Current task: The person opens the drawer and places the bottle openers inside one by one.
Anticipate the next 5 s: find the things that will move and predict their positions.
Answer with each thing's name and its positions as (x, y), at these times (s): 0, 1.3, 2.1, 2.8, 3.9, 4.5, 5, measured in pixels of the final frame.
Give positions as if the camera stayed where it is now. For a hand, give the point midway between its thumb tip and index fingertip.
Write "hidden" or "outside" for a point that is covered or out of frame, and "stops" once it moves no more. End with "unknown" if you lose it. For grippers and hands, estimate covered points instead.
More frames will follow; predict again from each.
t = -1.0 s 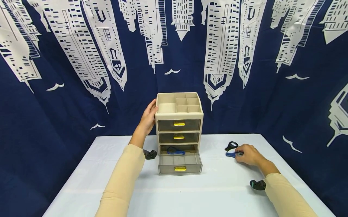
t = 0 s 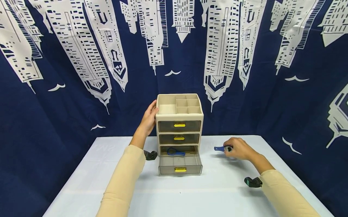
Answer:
blue bottle opener: (222, 149) (187, 153) (171, 159) stops
right hand: (228, 150) (194, 153) (176, 154) (179, 152) (206, 144) (223, 141) (233, 142)

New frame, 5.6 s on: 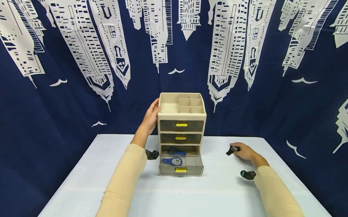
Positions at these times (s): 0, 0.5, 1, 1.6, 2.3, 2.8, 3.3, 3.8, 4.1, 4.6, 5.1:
black bottle opener: (233, 149) (231, 152) (236, 148) (232, 141) (214, 144) (199, 151) (191, 156) (187, 159) stops
right hand: (236, 150) (236, 153) (240, 150) (235, 142) (218, 144) (203, 152) (195, 155) (195, 153) (190, 156) (180, 173) (182, 172)

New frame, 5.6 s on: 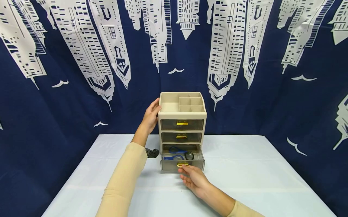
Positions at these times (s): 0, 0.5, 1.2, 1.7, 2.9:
translucent gray drawer with yellow handle: (183, 161) (182, 159) (181, 155) (181, 152) (181, 149)
right hand: (184, 167) (183, 165) (183, 158) (183, 155) (183, 150)

